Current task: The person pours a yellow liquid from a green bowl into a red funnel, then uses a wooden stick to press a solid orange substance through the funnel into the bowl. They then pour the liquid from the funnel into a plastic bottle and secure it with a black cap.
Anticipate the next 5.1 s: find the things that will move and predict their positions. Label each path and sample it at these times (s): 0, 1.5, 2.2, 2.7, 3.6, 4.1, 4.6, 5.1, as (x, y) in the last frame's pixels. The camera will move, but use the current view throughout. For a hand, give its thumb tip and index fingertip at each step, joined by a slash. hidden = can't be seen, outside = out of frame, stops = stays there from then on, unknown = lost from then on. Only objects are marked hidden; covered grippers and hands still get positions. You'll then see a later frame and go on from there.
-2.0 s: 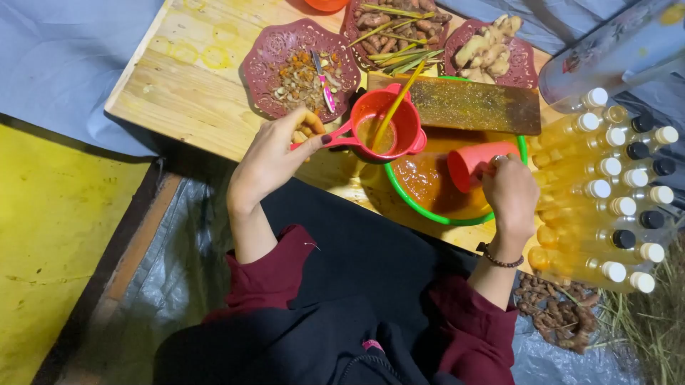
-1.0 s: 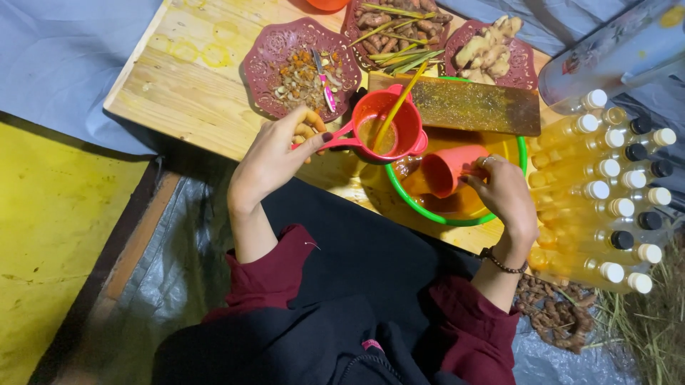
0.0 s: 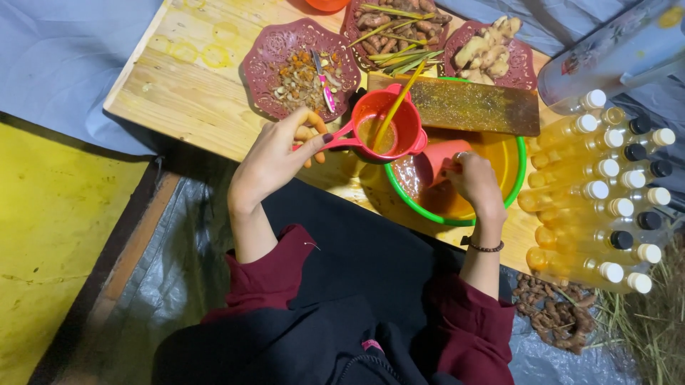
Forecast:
red plastic mug: (441, 161) (460, 100) (448, 107) (448, 102) (490, 148) (464, 156) (465, 147) (436, 160)
left hand: (328, 138)/(325, 134) (330, 149)/(333, 138) (335, 148)/(334, 135) (337, 146)/(334, 133) (332, 140)/(326, 124) (339, 138)/(332, 124) stops
right hand: (447, 175)/(450, 171) (473, 141)/(489, 141) (454, 138)/(467, 141) (443, 142)/(454, 144) (510, 164)/(527, 160) (472, 164)/(481, 166) (456, 155)/(464, 157) (440, 169)/(447, 167)

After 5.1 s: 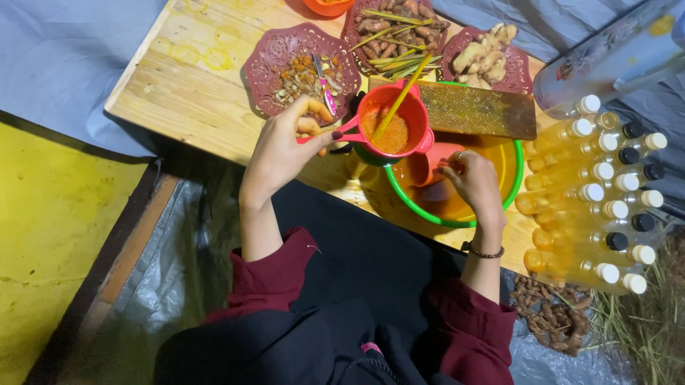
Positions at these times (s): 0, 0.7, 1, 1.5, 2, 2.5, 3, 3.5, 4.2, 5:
red plastic mug: (436, 163) (434, 158) (440, 162) (489, 144) (497, 119) (469, 106) (461, 106) (461, 107) (461, 106) (479, 102)
left hand: (339, 136)/(332, 121) (339, 133)/(331, 120) (339, 133)/(331, 119) (334, 137)/(327, 121) (335, 143)/(327, 123) (344, 147)/(331, 125) (342, 149)/(327, 118) (340, 146)/(325, 114) stops
right hand: (439, 171)/(446, 169) (434, 169)/(440, 167) (462, 170)/(471, 172) (528, 163)/(528, 167) (532, 163)/(535, 151) (488, 156)/(503, 145) (469, 155)/(483, 146) (465, 157)/(481, 147) (459, 151)/(464, 150) (483, 155)/(504, 145)

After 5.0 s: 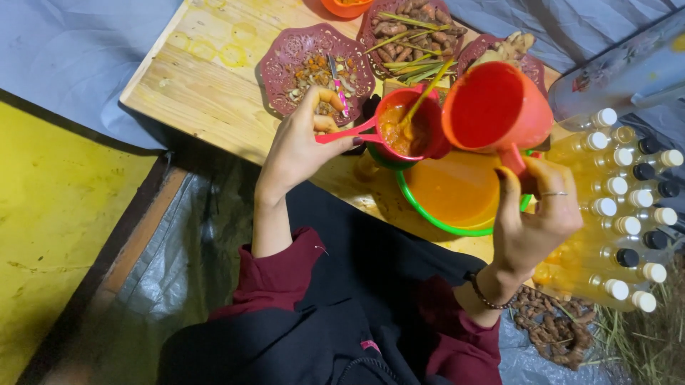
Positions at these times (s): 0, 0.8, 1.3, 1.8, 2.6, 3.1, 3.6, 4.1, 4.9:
red plastic mug: (497, 109) (479, 167) (459, 164) (481, 167) (461, 162) (508, 141) (489, 107) (481, 106) (506, 124)
right hand: (497, 162)/(520, 153) (493, 179)/(502, 178) (458, 179)/(456, 179) (486, 182)/(488, 179) (487, 176)/(494, 178) (541, 173)/(547, 167) (491, 160)/(508, 153) (474, 152)/(482, 154) (524, 161)/(545, 152)

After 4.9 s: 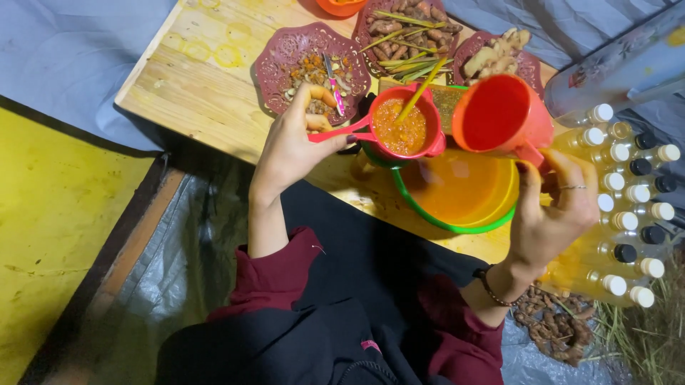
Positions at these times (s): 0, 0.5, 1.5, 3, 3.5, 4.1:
red plastic mug: (502, 118) (502, 156) (504, 149) (460, 188) (474, 152) (485, 98)
left hand: (343, 145)/(332, 106) (345, 144)/(329, 105) (351, 134)/(329, 100) (354, 134)/(333, 100) (347, 140)/(332, 100) (354, 138)/(333, 104)
right hand: (521, 154)/(541, 145) (512, 169)/(528, 156) (497, 154)/(500, 153) (495, 169)/(487, 152) (523, 164)/(524, 140) (489, 127)/(511, 121)

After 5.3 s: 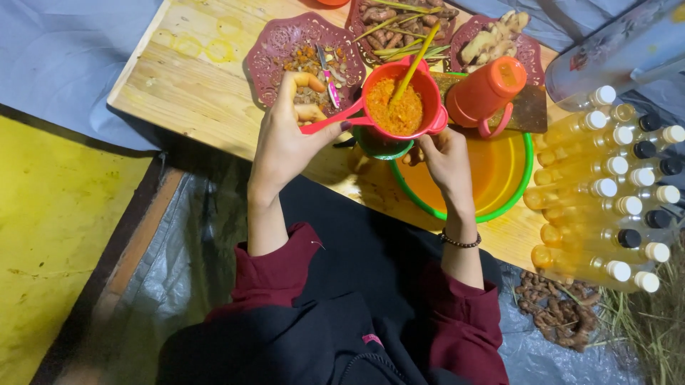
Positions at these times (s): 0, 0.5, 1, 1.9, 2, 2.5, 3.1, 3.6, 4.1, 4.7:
red plastic strainer with handle: (400, 101) (401, 101) (401, 103) (404, 121) (404, 121) (404, 118) (395, 111) stops
yellow stick-like spoon: (415, 63) (415, 63) (415, 63) (415, 63) (420, 90) (440, 117) (467, 123) (431, 163) (425, 164) (476, 148)
left hand: (349, 124)/(321, 91) (348, 126)/(321, 91) (346, 125)/(319, 91) (344, 140)/(329, 100) (343, 141)/(328, 101) (342, 138)/(329, 98) (337, 136)/(321, 90) stops
right hand: (415, 131)/(411, 136) (420, 135)/(414, 140) (420, 133)/(414, 146) (447, 116)/(447, 75) (448, 116)/(442, 80) (446, 125)/(451, 111) (498, 128)/(529, 129) (443, 150)/(443, 146) (440, 145)/(448, 147) (495, 136)/(501, 136)

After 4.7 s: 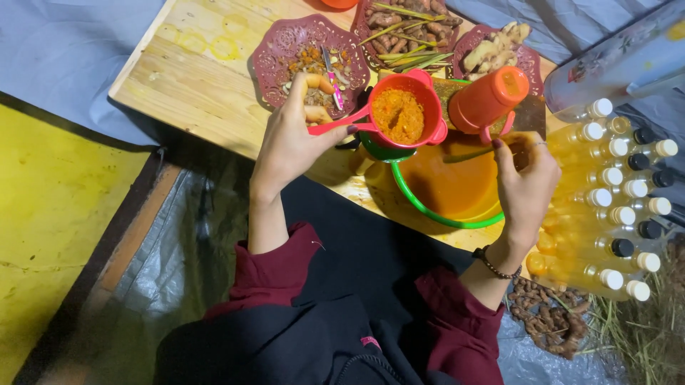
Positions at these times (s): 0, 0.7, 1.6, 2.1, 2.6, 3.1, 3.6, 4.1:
yellow stick-like spoon: (479, 153) (511, 126) (426, 142) (420, 136) (428, 107) (406, 123) (433, 126) (416, 128)
right hand: (497, 142)/(503, 142) (546, 130)/(548, 130) (467, 147)/(456, 149) (452, 144)/(442, 148) (468, 131)/(458, 120) (443, 143)/(430, 142) (471, 145)/(464, 141) (448, 153)/(438, 151)

